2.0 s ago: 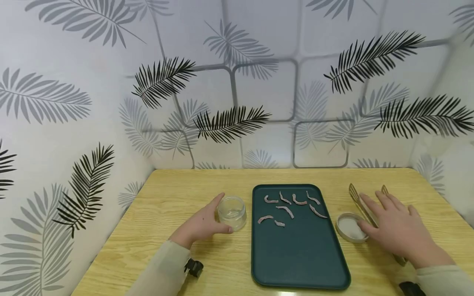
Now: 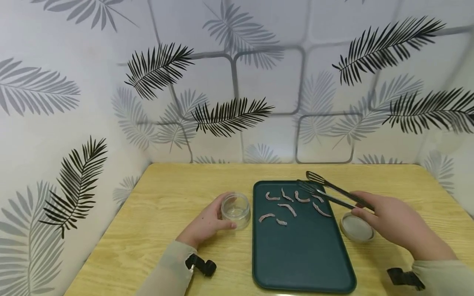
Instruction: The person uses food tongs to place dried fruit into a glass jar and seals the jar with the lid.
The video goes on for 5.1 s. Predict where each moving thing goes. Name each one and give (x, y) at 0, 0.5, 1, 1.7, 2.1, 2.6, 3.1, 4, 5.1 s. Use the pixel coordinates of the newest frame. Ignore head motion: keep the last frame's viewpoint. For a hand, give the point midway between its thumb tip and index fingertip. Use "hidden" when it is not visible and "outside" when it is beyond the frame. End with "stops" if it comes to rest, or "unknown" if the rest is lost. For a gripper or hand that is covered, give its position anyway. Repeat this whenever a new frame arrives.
metal food tongs: (338, 196) (305, 199) (303, 202) (296, 196) (280, 200) (272, 207) (286, 198) (313, 199) (303, 196)
hooked dried fruit strip: (271, 197) (271, 197) (271, 194) (263, 185) (246, 193) (237, 213) stops
thin wavy dried fruit strip: (285, 196) (285, 196) (285, 196) (285, 196) (285, 196) (285, 196) (285, 196) (285, 196) (271, 187)
right hand: (341, 199) (309, 200) (306, 202) (305, 198) (293, 202) (284, 207) (296, 200) (315, 201) (311, 196)

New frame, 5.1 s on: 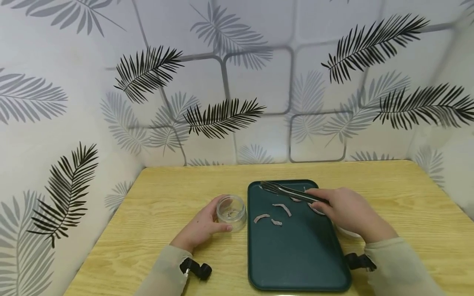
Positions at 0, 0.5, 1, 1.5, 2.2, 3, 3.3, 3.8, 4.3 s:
metal food tongs: (296, 195) (284, 194) (266, 203) (264, 204) (292, 192) (323, 202) (322, 202) (313, 200) (287, 199)
thin wavy dried fruit strip: (265, 187) (254, 188) (234, 197) (232, 213) hidden hidden hidden hidden hidden
curled dried fruit strip: (295, 199) (295, 199) (295, 199) (295, 199) (295, 199) (294, 195) (294, 194) (284, 190) (257, 191)
right hand: (304, 195) (295, 196) (280, 204) (279, 205) (301, 195) (324, 202) (325, 201) (319, 200) (299, 201)

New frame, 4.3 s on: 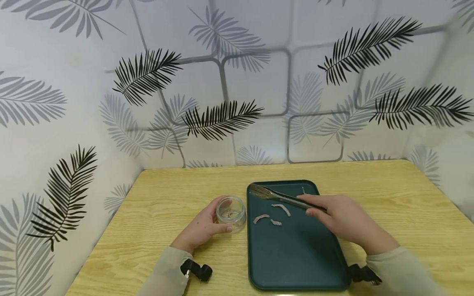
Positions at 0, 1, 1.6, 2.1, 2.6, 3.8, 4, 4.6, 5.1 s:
metal food tongs: (286, 199) (258, 205) (268, 199) (289, 192) (316, 192) (317, 192) (306, 192) (263, 199) (258, 203)
curled dried fruit strip: (256, 192) (228, 200) (231, 215) hidden hidden hidden hidden hidden hidden
tapered dried fruit strip: (304, 192) (304, 192) (304, 192) (304, 192) (304, 192) (292, 190) (281, 192) (237, 201) (232, 215)
right hand: (297, 201) (270, 204) (279, 199) (296, 194) (319, 193) (323, 193) (312, 194) (275, 201) (270, 203)

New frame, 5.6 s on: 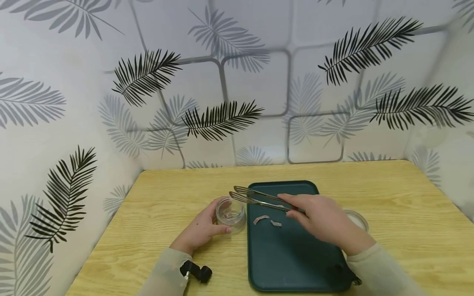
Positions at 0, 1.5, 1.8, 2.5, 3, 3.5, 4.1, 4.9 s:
metal food tongs: (267, 200) (333, 209) (336, 212) (330, 212) (306, 205) (273, 205) (260, 208) (302, 205)
long dried fruit strip: (313, 210) (313, 210) (313, 210) (308, 204) (282, 198) (249, 200) (233, 213) hidden
right hand: (280, 202) (340, 210) (342, 214) (333, 214) (312, 208) (284, 207) (271, 209) (306, 205)

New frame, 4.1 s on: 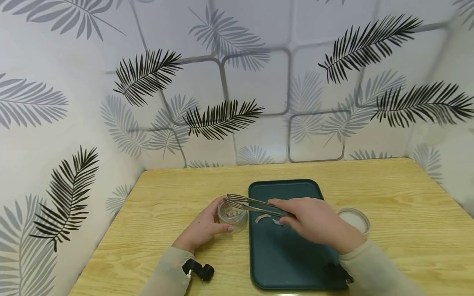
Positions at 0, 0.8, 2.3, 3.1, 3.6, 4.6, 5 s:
metal food tongs: (261, 206) (303, 204) (305, 201) (270, 197) (263, 201) (289, 207) (292, 212)
bent dried fruit strip: (284, 207) (284, 207) (279, 200) (241, 196) (233, 211) hidden hidden
right hand: (272, 207) (308, 203) (312, 201) (281, 199) (274, 202) (297, 207) (300, 210)

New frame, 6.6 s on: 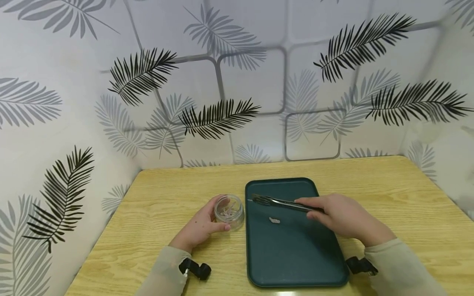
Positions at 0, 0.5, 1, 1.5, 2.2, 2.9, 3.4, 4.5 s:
metal food tongs: (288, 205) (262, 202) (267, 200) (274, 196) (291, 210) (303, 222) (302, 218) (278, 204)
arched dried fruit strip: (256, 200) (230, 201) (229, 212) hidden hidden hidden hidden hidden
short dried fruit piece: (274, 220) (274, 220) (274, 220) (274, 220) (274, 220) (274, 220) (273, 215) (248, 200)
right hand: (296, 204) (273, 202) (277, 201) (284, 198) (302, 208) (311, 220) (311, 216) (289, 203)

